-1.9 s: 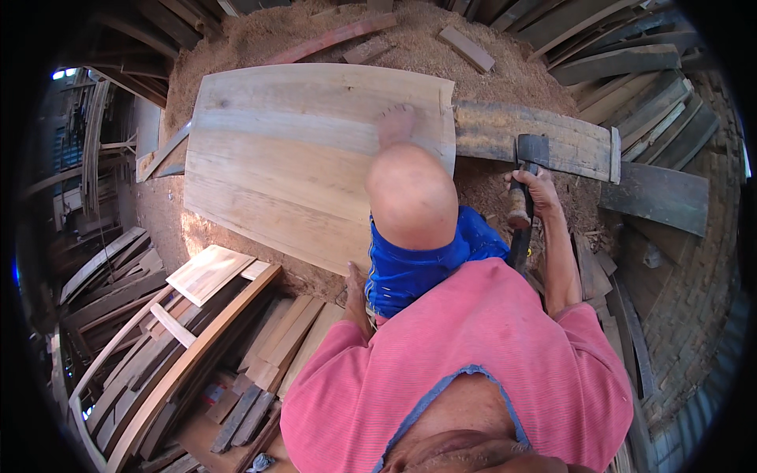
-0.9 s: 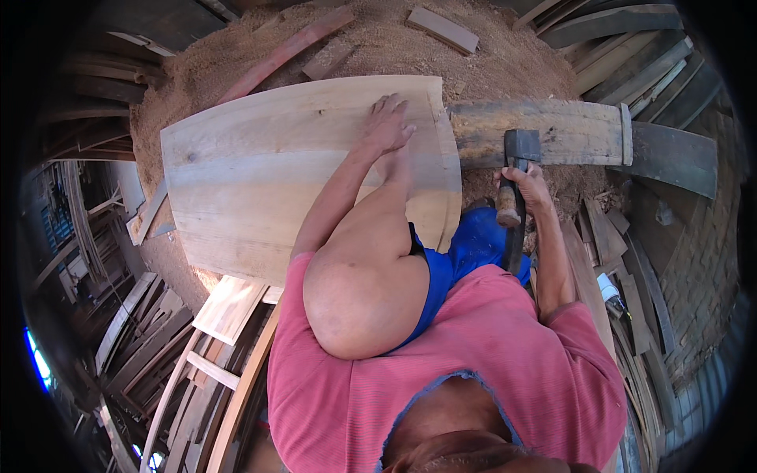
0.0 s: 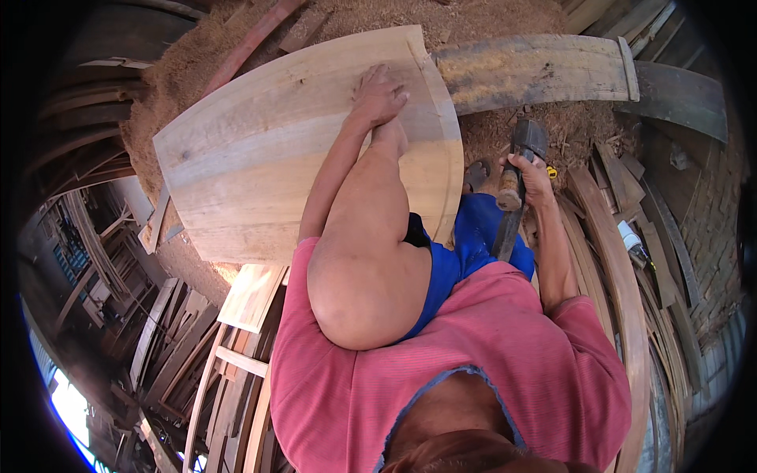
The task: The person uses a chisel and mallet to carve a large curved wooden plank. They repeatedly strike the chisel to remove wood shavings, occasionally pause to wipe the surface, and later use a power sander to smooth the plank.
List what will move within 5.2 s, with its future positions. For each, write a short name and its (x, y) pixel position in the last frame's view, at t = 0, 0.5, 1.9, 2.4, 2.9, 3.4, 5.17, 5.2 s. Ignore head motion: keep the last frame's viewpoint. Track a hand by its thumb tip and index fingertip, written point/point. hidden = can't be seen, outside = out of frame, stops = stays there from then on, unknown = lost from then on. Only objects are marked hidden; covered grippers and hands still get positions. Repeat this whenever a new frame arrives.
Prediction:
dark square-headed mallet: (524, 163) (534, 169) (522, 133) (491, 111) (569, 62) (613, 46) (488, 15) (497, 16)
wooden-handled chisel: (510, 184) (526, 179) (516, 145) (496, 122) (414, 13) (417, 8) (410, 30) (412, 27)
left hand: (401, 94)/(402, 71) (373, 86)/(369, 82) (325, 131)/(317, 133) (483, 120)/(513, 94) (436, 6)/outside (443, 15)/outside (441, 32)/(431, 26) (441, 30)/(431, 25)
right hand: (511, 156)/(511, 155) (527, 153)/(524, 154) (512, 116)/(511, 117) (491, 83)/(479, 80) (554, 56)/(533, 39) (590, 46)/(578, 22) (474, 32)/(481, 12) (476, 32)/(483, 12)

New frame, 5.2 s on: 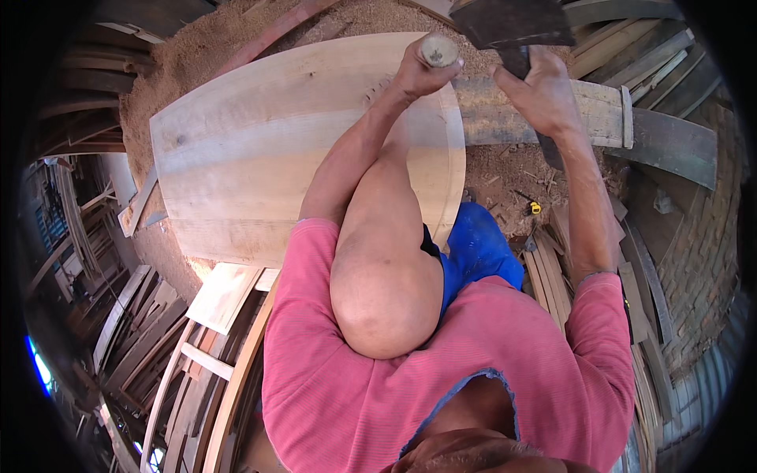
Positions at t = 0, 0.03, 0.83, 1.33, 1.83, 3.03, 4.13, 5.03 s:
dark square-headed mallet: (518, 57) (526, 60) (490, 71) (673, 114) (653, 111) (539, 145) (538, 128) (538, 128)
wooden-handled chisel: (436, 54) (439, 52) (436, 62) (443, 62) (447, 64) (313, 57) (320, 182) (331, 168)
left hand: (465, 62)/(457, 55) (466, 61)/(457, 54) (469, 70)/(460, 61) (468, 72)/(457, 65) (472, 74)/(462, 68) (394, 46)/(388, 42) (386, 95)/(385, 88) (395, 98)/(394, 84)
right hand: (502, 71)/(511, 52) (504, 71)/(514, 53) (496, 91)/(507, 80) (678, 75)/(676, 62) (621, 93)/(629, 69) (535, 119)/(534, 125) (433, 96)/(458, 87) (467, 122)/(475, 122)

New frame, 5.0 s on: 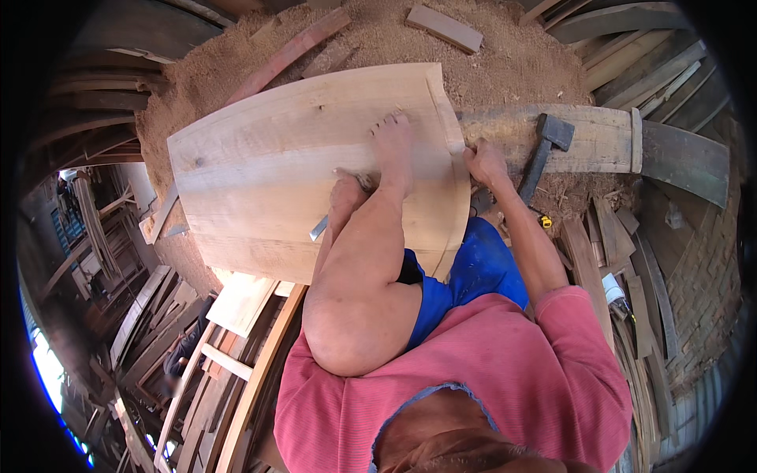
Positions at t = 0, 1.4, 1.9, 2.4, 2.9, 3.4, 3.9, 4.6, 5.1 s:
dark square-headed mallet: (543, 151) (541, 148) (539, 171) (546, 170) (585, 179) (609, 200) (542, 124) (558, 151) (643, 197)
wooden-handled chisel: (341, 207) (411, 71) (368, 88) (370, 98) (481, 92) (484, 96) (492, 104) (458, 79) (449, 89)
left hand: (395, 133)/(393, 119) (447, 79)/(433, 60) (410, 88)/(401, 59) (412, 110)/(405, 86) (518, 102)/(506, 80) (519, 106)/(513, 91) (517, 123)/(516, 106) (482, 92)/(474, 79) (471, 102)/(462, 91)
right hand: (467, 151)/(476, 150) (524, 165)/(532, 164) (520, 193)/(523, 191) (524, 203)/(532, 198) (572, 171)/(568, 171) (604, 185)/(601, 183) (538, 126)/(545, 139) (539, 135)/(538, 137) (622, 175)/(621, 166)

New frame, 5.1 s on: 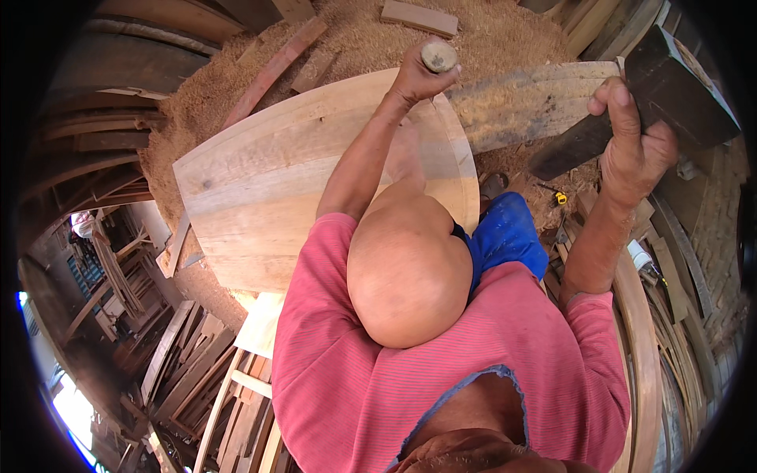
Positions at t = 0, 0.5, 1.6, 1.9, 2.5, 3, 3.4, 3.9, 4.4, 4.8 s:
dark square-headed mallet: (645, 116) (485, 90) (494, 66) (616, 69) (469, 78) (651, 86) (461, 99) (542, 154) (580, 167) (630, 139)
wooden-handled chisel: (436, 61) (424, 84) (423, 76) (427, 71) (433, 98) (430, 80) (429, 100) (455, 64) (483, 72) (480, 77)
left hand: (460, 71)/(449, 61) (448, 95)/(443, 78) (451, 77)/(440, 66) (452, 76)/(440, 71) (461, 98)/(457, 73) (457, 86)/(444, 80) (456, 104)/(452, 88) (480, 71)/(465, 63) (516, 80)/(507, 65) (513, 85)/(507, 73)
right hand: (614, 87)/(611, 81) (465, 92)/(473, 87) (466, 85)/(481, 77) (560, 45)/(563, 58) (466, 101)/(481, 89) (596, 43)/(598, 44) (459, 102)/(470, 83) (516, 153)/(519, 162) (562, 162)/(558, 169) (623, 120)/(619, 123)

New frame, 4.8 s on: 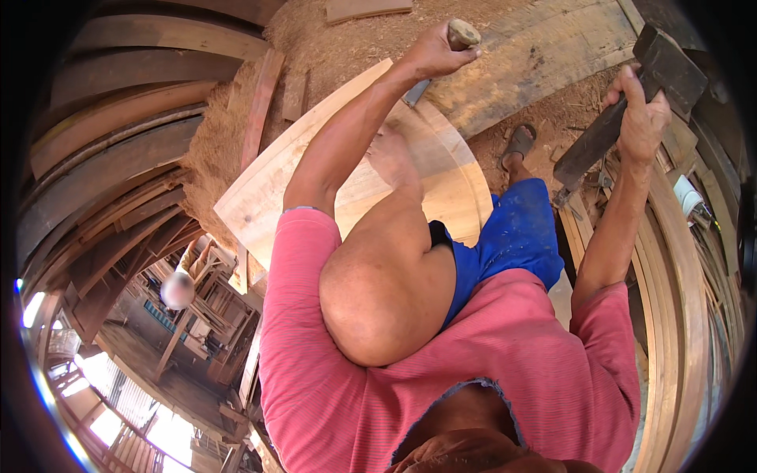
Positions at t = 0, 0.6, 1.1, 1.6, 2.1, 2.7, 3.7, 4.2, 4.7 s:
dark square-headed mallet: (639, 97) (530, 49) (544, 73) (522, 62) (522, 62) (522, 62) (522, 62) (549, 69) (576, 56)
wooden-handled chisel: (442, 57) (447, 58) (458, 72) (451, 101) (424, 112) (416, 127) (474, 112) (394, 27) (411, 34)
left hand: (482, 53)/(473, 39) (480, 57)/(471, 41) (477, 90)/(470, 68) (481, 154)/(497, 151) (384, 91)/(375, 79) (344, 102)/(356, 78) (464, 154)/(482, 109) (429, 31)/(415, 14) (441, 26)/(424, 11)
right hand: (624, 71)/(621, 74) (513, 52)/(525, 59) (527, 61)/(536, 65) (469, 90)/(449, 85) (438, 137)/(432, 112) (433, 150)/(430, 129) (479, 103)/(462, 102) (538, 84)/(563, 77) (560, 80)/(567, 71)

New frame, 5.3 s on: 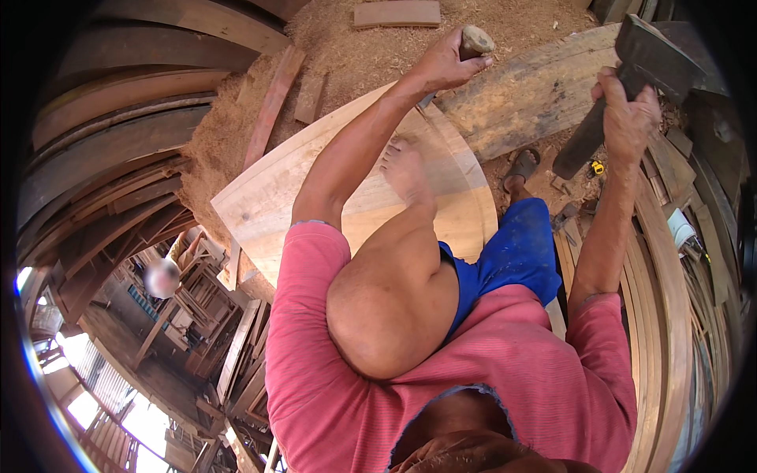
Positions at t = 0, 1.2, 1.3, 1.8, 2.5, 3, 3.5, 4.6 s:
dark square-headed mallet: (630, 83) (611, 70) (547, 69) (537, 77) (624, 93) (586, 76) (585, 95) (542, 143)
wooden-handled chisel: (458, 59) (458, 66) (472, 71) (465, 75) (469, 77) (469, 78) (458, 72) (357, 117)
left hand: (493, 62)/(482, 43) (485, 70)/(473, 51) (493, 81)/(485, 60) (498, 79)/(492, 57) (498, 82)/(491, 63) (497, 83)/(492, 63) (490, 71)/(482, 51) (397, 112)/(390, 77)
right hand: (606, 72)/(608, 79) (576, 61)/(582, 62) (533, 81)/(545, 70) (529, 92)/(537, 78) (604, 83)/(607, 85) (563, 76)/(573, 75) (564, 93)/(572, 92) (528, 144)/(534, 141)

